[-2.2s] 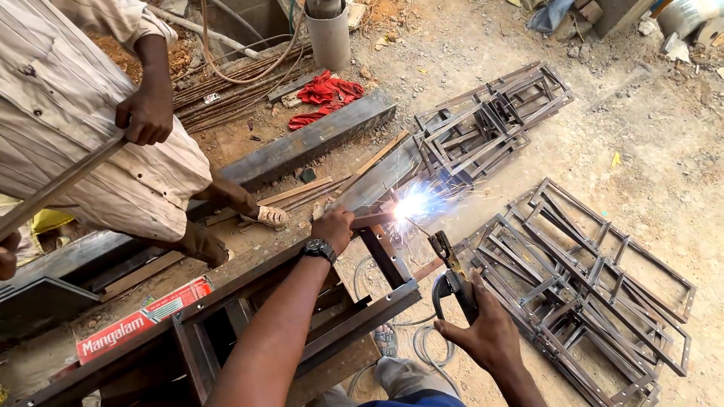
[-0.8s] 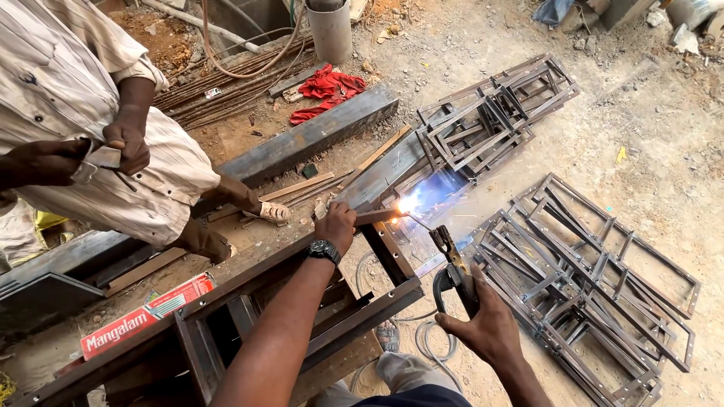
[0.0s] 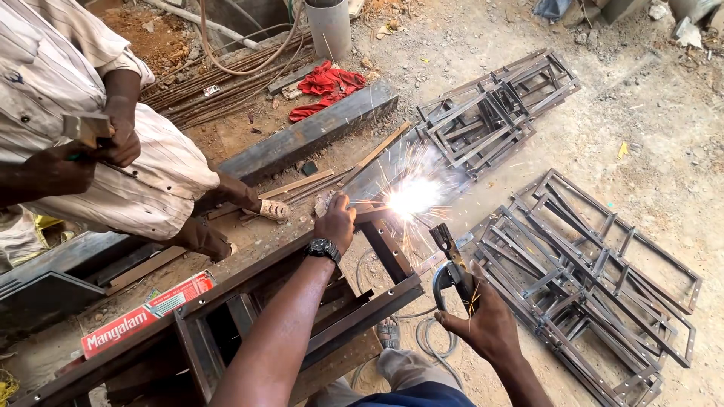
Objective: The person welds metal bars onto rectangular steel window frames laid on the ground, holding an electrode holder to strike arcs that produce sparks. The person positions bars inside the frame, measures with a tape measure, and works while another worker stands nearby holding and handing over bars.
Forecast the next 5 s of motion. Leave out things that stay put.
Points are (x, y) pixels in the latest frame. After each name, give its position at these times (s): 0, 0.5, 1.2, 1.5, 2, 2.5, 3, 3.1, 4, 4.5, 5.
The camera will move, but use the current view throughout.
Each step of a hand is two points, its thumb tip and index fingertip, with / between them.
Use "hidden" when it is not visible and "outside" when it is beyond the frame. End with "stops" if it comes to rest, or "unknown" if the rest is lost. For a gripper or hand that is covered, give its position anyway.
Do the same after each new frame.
black welding electrode holder: (457, 268) (456, 268) (460, 262) (493, 264) (493, 262) (504, 265) (464, 258) (459, 259) (451, 260) stops
right hand: (435, 319)/(479, 264) (436, 317)/(478, 265) (435, 310)/(482, 255) (461, 309)/(516, 267) (463, 303)/(510, 261) (473, 299)/(518, 264) (444, 303)/(482, 252) (441, 304)/(478, 252) (434, 306)/(472, 250) stops

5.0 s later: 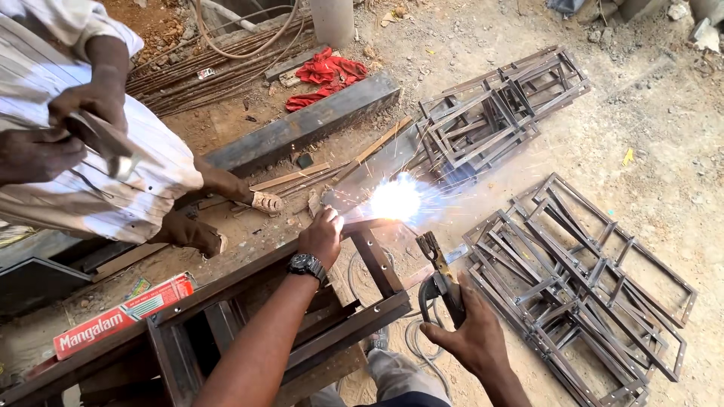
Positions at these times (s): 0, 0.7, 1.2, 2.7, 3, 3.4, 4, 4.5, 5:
black welding electrode holder: (443, 279) (444, 280) (444, 277) (442, 274) (442, 274) (442, 276) (472, 276) (474, 282) (407, 260)
short steel angle bar: (354, 224) (357, 224) (357, 224) (357, 224) (357, 224) (357, 226) (360, 227) (352, 229) (286, 319)
left hand: (340, 234)/(339, 225) (340, 230)/(340, 225) (339, 230)/(340, 224) (336, 228)/(340, 225) (340, 234)/(340, 226) (342, 235)/(341, 226) (338, 237)/(340, 227) (350, 256)/(355, 248) (292, 349)/(299, 332)
right hand: (422, 331)/(467, 271) (423, 332)/(466, 271) (423, 327)/(463, 269) (423, 325)/(463, 269) (422, 325)/(462, 267) (424, 327)/(463, 271) (442, 316)/(492, 271) (447, 317)/(486, 293) (423, 261)/(434, 244)

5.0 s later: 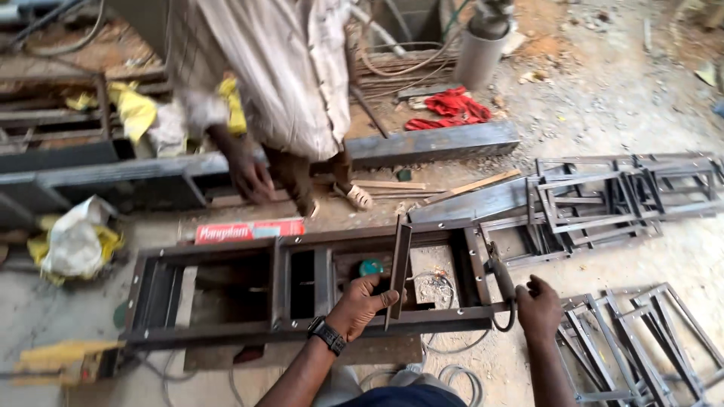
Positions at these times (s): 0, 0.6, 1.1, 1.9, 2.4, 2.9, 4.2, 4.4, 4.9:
black welding electrode holder: (501, 275) (501, 275) (501, 275) (501, 275) (501, 275) (501, 275) (483, 290) (485, 307) (517, 263)
short steel angle bar: (398, 269) (317, 291) (321, 264) (325, 254) (330, 260) (329, 259) (402, 246) (415, 243) (445, 225)
green and silver tape measure: (370, 269) (363, 263) (355, 265) (418, 322) (421, 336) (428, 317) hidden hidden hidden
left hand: (397, 294)/(402, 285) (324, 304)/(327, 307) (322, 277)/(316, 282) (329, 267)/(322, 275) (332, 269)/(325, 277) (334, 269)/(326, 280) (395, 263)/(393, 243) (408, 260)/(404, 238) (434, 233)/(438, 220)
right hand: (516, 286)/(531, 275) (366, 286)/(379, 247) (362, 282)/(380, 252) (426, 337)/(434, 310) (416, 352)/(428, 325) (420, 329)/(436, 301) (479, 284)/(498, 290) (472, 283)/(489, 292) (507, 291)/(530, 281)

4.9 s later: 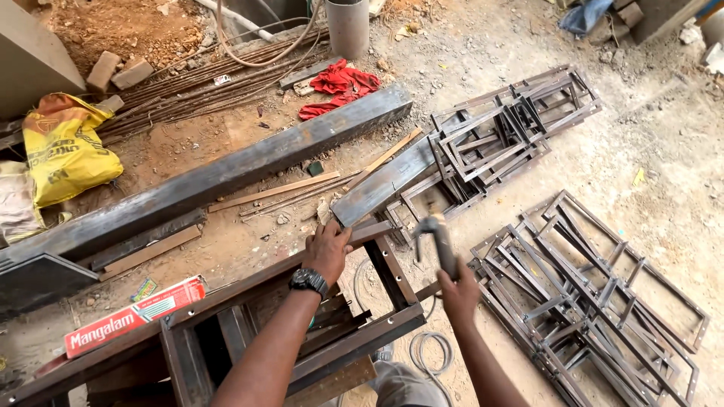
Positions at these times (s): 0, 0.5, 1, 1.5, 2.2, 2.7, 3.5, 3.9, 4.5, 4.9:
black welding electrode holder: (441, 243) (478, 285) (449, 288) (438, 288) (435, 286) (435, 285) stops
right hand: (439, 275)/(457, 257) (479, 333)/(499, 293) (424, 345)/(474, 283) (416, 344)/(461, 281) (416, 343)/(458, 281) (414, 344)/(458, 281) (415, 343)/(456, 279) stops

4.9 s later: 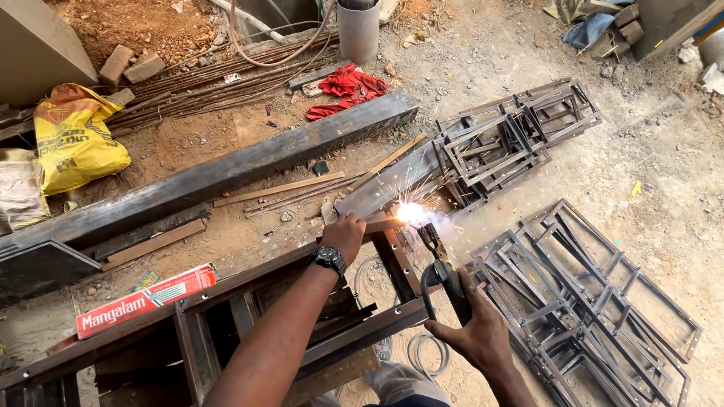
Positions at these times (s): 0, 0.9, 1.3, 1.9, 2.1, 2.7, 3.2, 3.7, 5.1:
black welding electrode holder: (445, 270) (457, 272) (453, 270) (443, 275) (443, 275) (447, 276) (447, 272) (480, 282) (430, 266)
short steel angle bar: (371, 226) (373, 226) (377, 223) (375, 225) (375, 225) (372, 229) (375, 230) (376, 227) (259, 318)
left hand: (358, 229)/(358, 230) (357, 231)/(360, 229) (357, 231)/(360, 229) (359, 229)/(360, 229) (359, 230)/(361, 229) (359, 229)/(361, 228) (360, 231)/(361, 229) (357, 231)/(360, 229) (264, 332)/(255, 322)
right hand: (426, 328)/(466, 268) (428, 321)/(474, 271) (422, 323)/(472, 275) (418, 328)/(465, 279) (417, 329)/(465, 280) (420, 327)/(466, 283) (423, 325)/(466, 279) (439, 325)/(497, 293) (414, 250)/(427, 229)

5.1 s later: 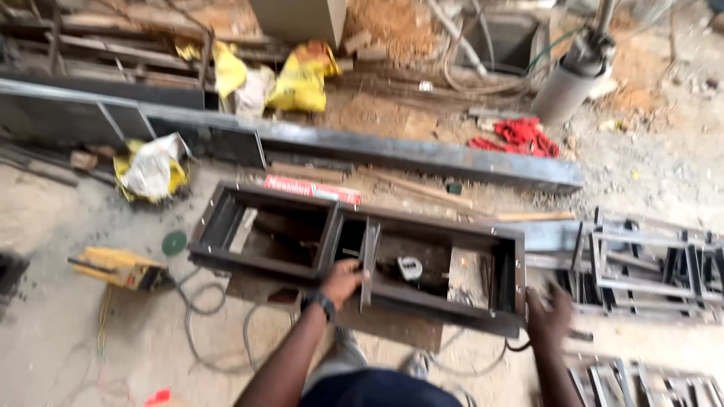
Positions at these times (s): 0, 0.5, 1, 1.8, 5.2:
short steel angle bar: (369, 262) (365, 261) (365, 252) (368, 259) (359, 251)
green and silver tape measure: (409, 268) (397, 276) (399, 271) (448, 248) outside
left hand: (367, 274)/(363, 264) (366, 268)/(365, 262) (365, 260)/(367, 259) (369, 265)/(367, 261) (360, 260)/(351, 259)
right hand: (525, 290)/(546, 282) (394, 290)/(409, 278) (398, 288)/(408, 275) (429, 267)/(463, 252) outside

